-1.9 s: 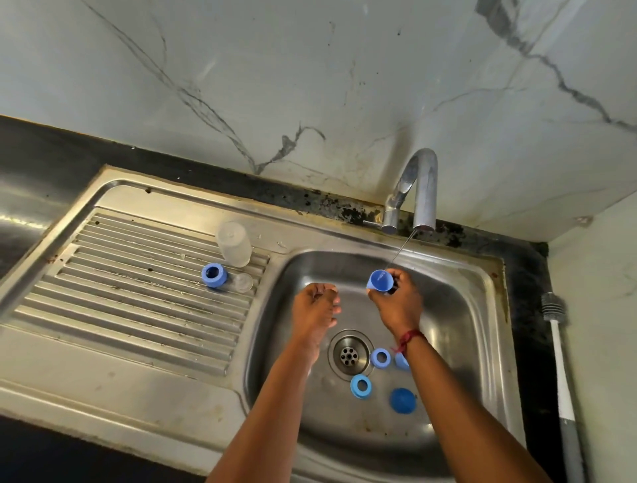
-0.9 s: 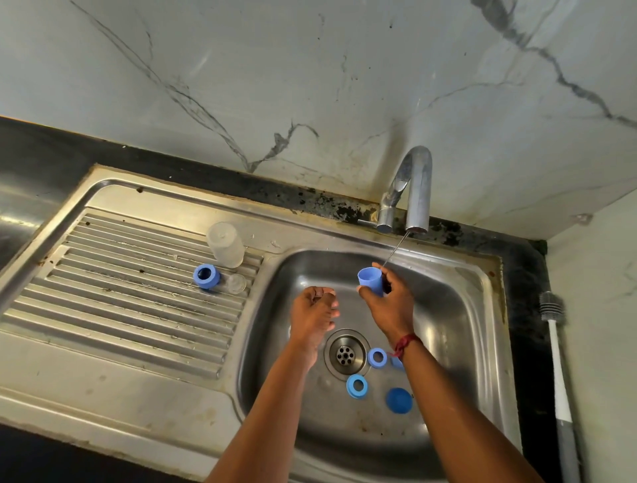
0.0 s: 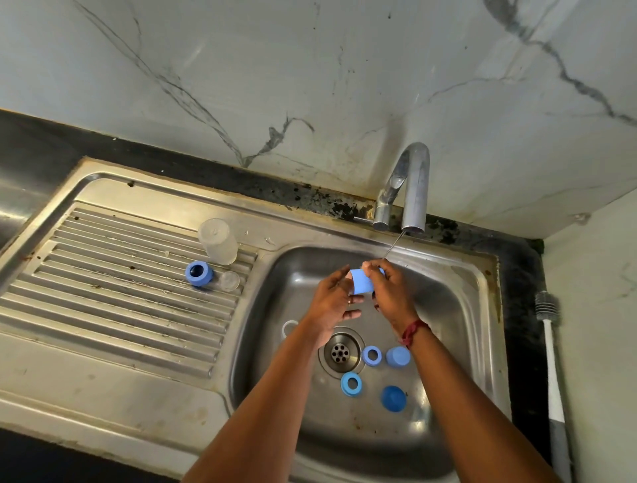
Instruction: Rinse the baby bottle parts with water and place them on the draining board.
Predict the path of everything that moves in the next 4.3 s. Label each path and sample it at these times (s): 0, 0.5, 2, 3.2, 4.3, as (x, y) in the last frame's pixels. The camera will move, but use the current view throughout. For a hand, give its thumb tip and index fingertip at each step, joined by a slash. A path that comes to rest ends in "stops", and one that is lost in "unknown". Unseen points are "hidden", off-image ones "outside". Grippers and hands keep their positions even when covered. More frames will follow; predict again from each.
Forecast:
light blue bottle cap: (364, 281) (364, 273) (380, 276) (386, 275) (354, 320)
left hand: (354, 275)/(354, 268) (347, 287)/(348, 267) (330, 289)/(330, 282) (329, 288)/(330, 280) (302, 319)/(301, 308)
right hand: (366, 266)/(363, 274) (362, 287)/(363, 267) (364, 281)/(381, 266) (395, 265)/(386, 271) (348, 328)/(365, 301)

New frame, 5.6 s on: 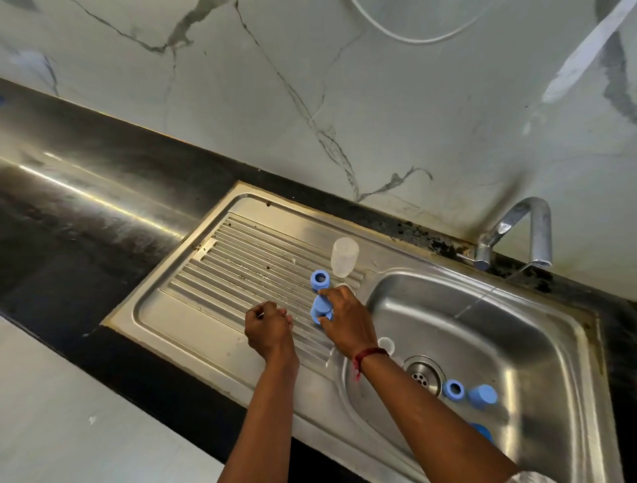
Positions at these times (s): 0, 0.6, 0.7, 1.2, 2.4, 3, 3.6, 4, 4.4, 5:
clear plastic baby bottle: (385, 347) (385, 347) (385, 347) (385, 347) (385, 347) (393, 336) (466, 322) (467, 312) (476, 310) (468, 309)
left hand: (266, 308)/(271, 305) (275, 293)/(281, 292) (293, 287)/(298, 286) (386, 306)/(393, 307) (387, 314)/(378, 321) (381, 308)/(373, 310) (449, 333)/(432, 306) (454, 332)/(452, 309) (429, 323)/(419, 300) (427, 324)/(416, 302)
right hand: (321, 315)/(321, 291) (321, 321)/(324, 286) (323, 318)/(329, 284) (402, 331)/(409, 309) (401, 362)/(394, 328) (380, 345)/(386, 325) (471, 312)/(464, 308) (456, 326)/(466, 296) (457, 321)/(473, 298) (454, 318)/(472, 300)

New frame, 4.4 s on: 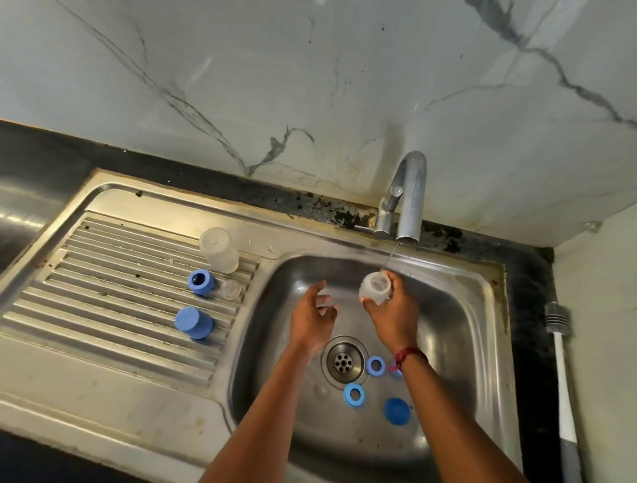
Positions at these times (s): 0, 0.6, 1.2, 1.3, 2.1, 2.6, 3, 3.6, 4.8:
clear plastic baby bottle: (375, 289) (368, 289) (376, 289) (377, 293) (373, 291) (371, 273) (368, 280) (381, 272) (371, 285)
right hand: (360, 302)/(376, 274) (357, 299)/(375, 276) (364, 305)/(382, 277) (368, 307)/(385, 279) (370, 294)/(383, 276) (365, 290)/(378, 251) (353, 296)/(371, 260) (369, 284)/(386, 262) (361, 295)/(379, 266)

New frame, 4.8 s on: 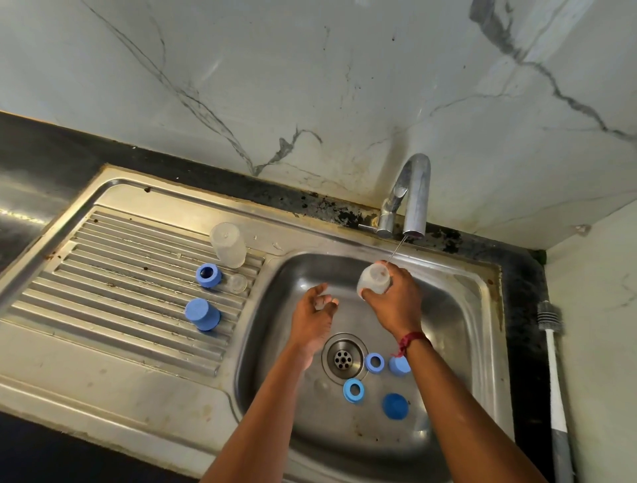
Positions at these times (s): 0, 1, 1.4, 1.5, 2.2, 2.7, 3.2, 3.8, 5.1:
clear plastic baby bottle: (374, 281) (362, 320) (361, 314) (360, 318) (313, 266) (202, 209) (175, 221) (176, 229) (180, 231)
left hand: (337, 302)/(327, 285) (309, 325)/(302, 307) (301, 334)/(295, 315) (301, 333)/(295, 314) (253, 300)/(251, 290) (122, 250)/(129, 245) (111, 250)/(116, 244) (109, 260)/(114, 254) (128, 236)/(132, 225)
right hand: (364, 291)/(381, 263) (357, 340)/(363, 310) (352, 328)/(361, 288) (349, 327)/(360, 287) (310, 282)/(323, 239) (194, 220)/(208, 174) (157, 229)/(167, 191) (159, 235)/(164, 200) (159, 236)/(166, 190)

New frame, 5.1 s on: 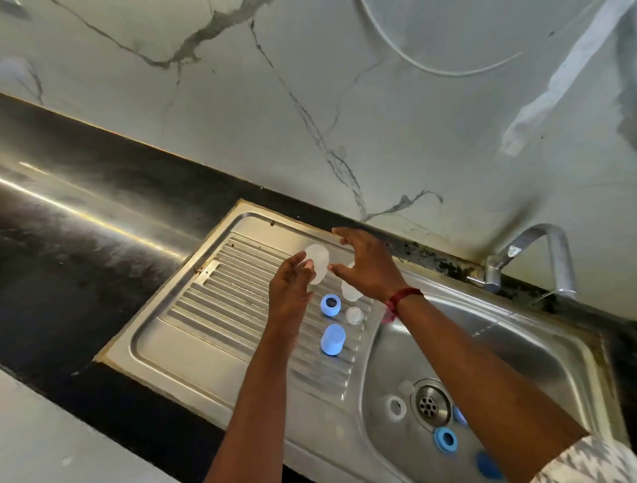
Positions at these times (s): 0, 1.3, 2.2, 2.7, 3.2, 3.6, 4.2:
clear silicone bottle nipple: (405, 386) hidden (416, 385) (462, 348) (490, 334) (487, 326) (488, 328)
left hand: (308, 264)/(304, 255) (429, 350)/(425, 363) (412, 345)/(406, 363) (443, 341)/(443, 351) (449, 345)/(440, 336) (448, 334)/(439, 325) (454, 335)/(444, 325)
right hand: (327, 267)/(334, 230) (473, 392)/(461, 381) (414, 390)/(411, 383) (454, 358)/(461, 350) (476, 339)/(490, 334) (470, 333)/(479, 323) (471, 332)/(485, 324)

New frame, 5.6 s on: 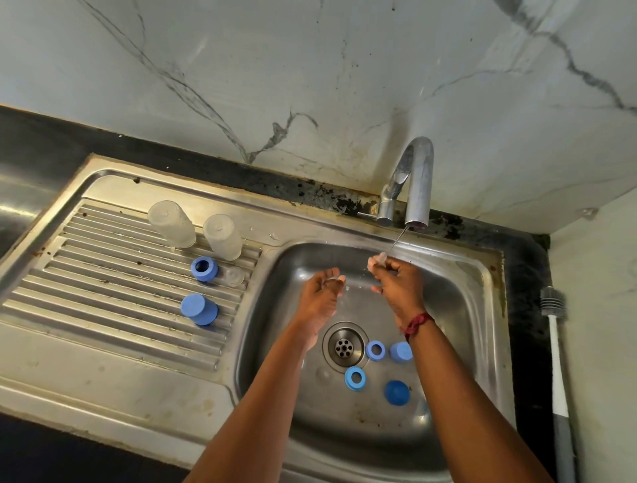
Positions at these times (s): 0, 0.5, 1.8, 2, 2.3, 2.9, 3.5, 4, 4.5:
clear silicone bottle nipple: (378, 261) (375, 263) (326, 306) (276, 289) (181, 267) (158, 267) (168, 266) stops
left hand: (342, 277)/(341, 271) (338, 289)/(334, 280) (270, 310)/(268, 300) (220, 292)/(221, 280) (89, 265)/(98, 257) (86, 269)/(92, 268) (96, 274)/(102, 269) (96, 274)/(100, 270) (98, 275)/(106, 269)
right hand: (370, 261)/(370, 258) (370, 265)/(376, 257) (325, 306)/(330, 301) (285, 295)/(285, 277) (189, 265)/(190, 251) (156, 259)/(157, 248) (161, 253)/(169, 246) stops

